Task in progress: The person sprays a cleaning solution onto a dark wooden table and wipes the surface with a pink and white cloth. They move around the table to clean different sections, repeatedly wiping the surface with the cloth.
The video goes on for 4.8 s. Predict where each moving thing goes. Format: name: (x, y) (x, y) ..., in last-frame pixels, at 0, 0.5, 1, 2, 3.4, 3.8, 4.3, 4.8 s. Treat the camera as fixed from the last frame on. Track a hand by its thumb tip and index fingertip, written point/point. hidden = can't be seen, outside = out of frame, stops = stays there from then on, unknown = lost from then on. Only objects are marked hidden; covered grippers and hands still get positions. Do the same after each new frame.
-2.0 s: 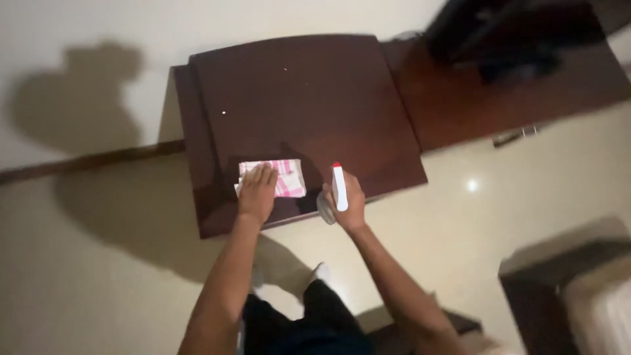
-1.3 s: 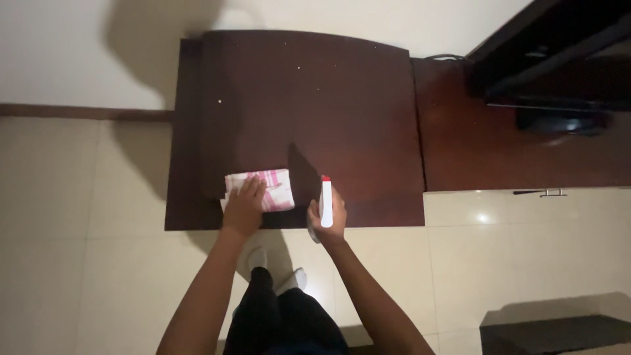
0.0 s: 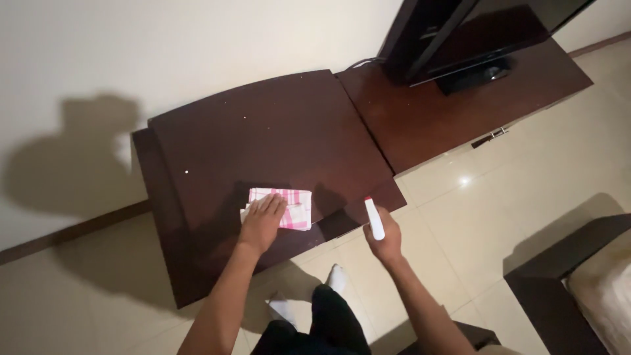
pink and white checked cloth: (279, 209) (262, 202) (285, 197) (351, 186) (260, 285) (271, 260) (346, 232) (396, 181)
clear spray bottle with white and red trigger: (374, 225) (363, 233) (401, 211) (485, 218) (349, 241) (393, 235) (487, 239) (518, 216)
left hand: (276, 215)/(283, 198) (256, 214)/(261, 194) (274, 208)/(286, 189) (343, 193)/(356, 180) (261, 302)/(254, 281) (271, 277)/(269, 257) (340, 241)/(344, 222) (388, 193)/(401, 179)
right hand: (367, 224)/(371, 205) (345, 226)/(341, 209) (392, 202)/(396, 183) (481, 207)/(494, 197) (331, 246)/(317, 231) (387, 237)/(382, 220) (482, 223)/(495, 206) (514, 203)/(527, 188)

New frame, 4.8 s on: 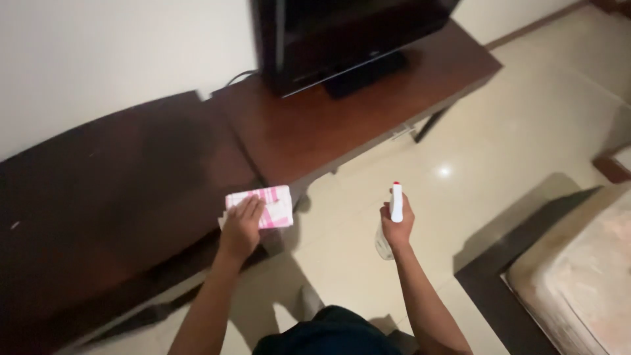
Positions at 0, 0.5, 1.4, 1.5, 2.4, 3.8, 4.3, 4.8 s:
pink and white checked cloth: (258, 208) (322, 168) (353, 129) (361, 127) (397, 123) (288, 227) (282, 183) (261, 175)
clear spray bottle with white and red trigger: (390, 222) (441, 181) (448, 115) (453, 119) (504, 77) (332, 126) (325, 109) (301, 111)
left hand: (251, 223)/(263, 205) (312, 179)/(327, 160) (345, 136)/(357, 123) (353, 134)/(364, 121) (395, 134)/(400, 117) (296, 243)/(281, 221) (287, 203)/(277, 176) (260, 191)/(260, 167)
right hand: (385, 208)/(394, 191) (424, 181)/(437, 164) (423, 134)/(432, 119) (425, 142)/(434, 125) (463, 110)/(467, 88) (314, 129)/(307, 110) (314, 115)/(310, 97) (302, 126)/(306, 105)

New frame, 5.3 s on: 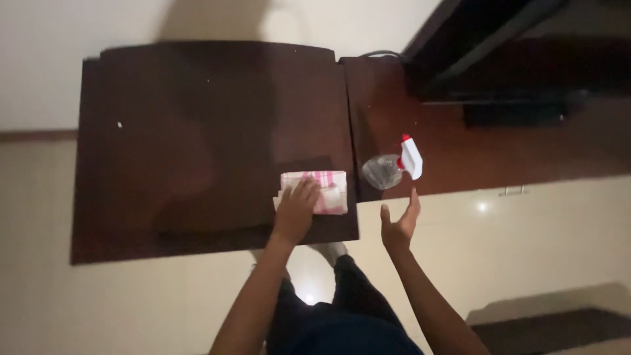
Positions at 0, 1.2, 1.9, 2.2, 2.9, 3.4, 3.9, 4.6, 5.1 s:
pink and white checked cloth: (313, 192) (306, 207) (306, 231) (310, 226) (318, 107) (317, 84) (311, 215) (331, 86) (288, 113)
left hand: (303, 205)/(316, 185) (263, 190)/(255, 164) (248, 169)/(243, 141) (249, 168)/(245, 139) (257, 175)/(253, 145) (257, 178)/(252, 147) (258, 175)/(254, 146) (263, 179)/(257, 149) (252, 177)/(257, 154)
right hand: (382, 207)/(412, 190) (322, 229)/(313, 206) (304, 252)/(289, 225) (315, 238)/(293, 216) (318, 129)/(304, 96) (318, 104)/(303, 72) (310, 223)/(298, 202) (331, 104)/(320, 71) (291, 132)/(270, 107)

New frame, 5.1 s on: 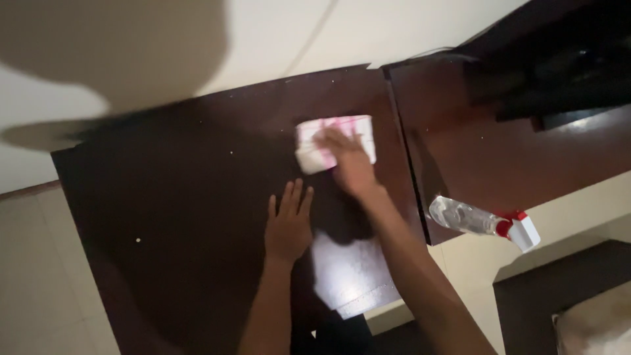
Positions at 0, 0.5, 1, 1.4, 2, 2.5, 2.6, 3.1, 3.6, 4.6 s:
pink and white checked cloth: (335, 143) (378, 218) (394, 239) (391, 263) (370, 247) (358, 273) (358, 273) (350, 215) (338, 120) (335, 125)
left hand: (307, 215)/(308, 190) (306, 222)/(314, 195) (298, 220)/(300, 197) (300, 221)/(301, 198) (297, 222)/(299, 199) (288, 222)/(280, 200) (287, 221)/(278, 198) (288, 215)/(278, 191) (288, 217)/(281, 191) (288, 212)/(280, 187)
right hand: (340, 162)/(315, 140) (379, 237)/(359, 211) (394, 256)/(380, 230) (396, 281)/(378, 252) (378, 262)/(355, 238) (360, 287)/(339, 265) (362, 291)/(338, 266) (360, 227)/(331, 212) (346, 145)/(321, 115) (350, 143)/(319, 121)

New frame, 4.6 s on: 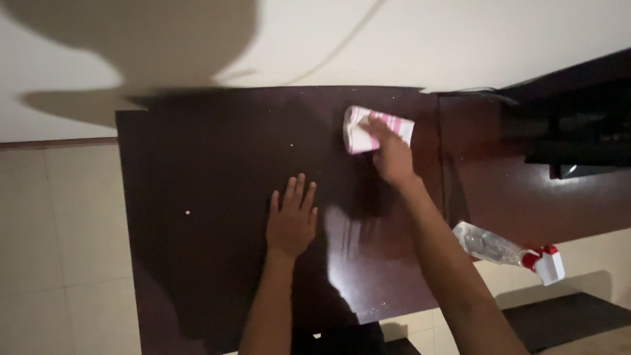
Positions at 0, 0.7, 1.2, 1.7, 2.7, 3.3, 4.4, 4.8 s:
pink and white checked cloth: (377, 131) (354, 187) (358, 152) (366, 287) (363, 300) (374, 297) (410, 301) (408, 283)
left hand: (315, 208)/(311, 182) (312, 210)/(309, 184) (314, 212)/(312, 185) (314, 213)/(311, 187) (336, 206)/(333, 179) (342, 210)/(337, 183) (336, 245)/(346, 217) (334, 244)/(345, 218)
right hand: (386, 152)/(362, 125) (353, 207)/(334, 183) (362, 167)/(341, 145) (358, 307)/(350, 275) (343, 314)/(357, 284) (345, 303)/(369, 280) (384, 308)/(405, 280) (384, 285)/(405, 264)

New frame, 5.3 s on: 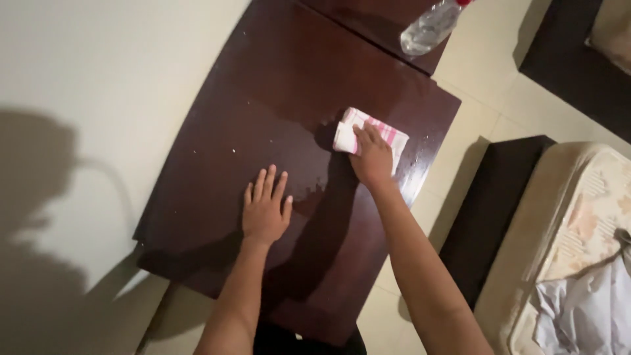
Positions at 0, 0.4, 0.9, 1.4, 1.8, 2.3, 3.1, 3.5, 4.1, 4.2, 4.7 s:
pink and white checked cloth: (370, 138) (341, 190) (345, 238) (362, 182) (345, 223) (348, 185) (376, 196) (361, 232) (366, 179) (367, 177) (340, 236)
right hand: (350, 156)/(354, 127) (338, 205)/(324, 183) (347, 254)/(328, 234) (358, 199)/(348, 172) (351, 239)/(330, 214) (345, 203)/(335, 175) (376, 212)/(367, 183) (365, 250)/(348, 223) (362, 198)/(356, 167) (361, 196)/(356, 165) (339, 251)/(324, 225)

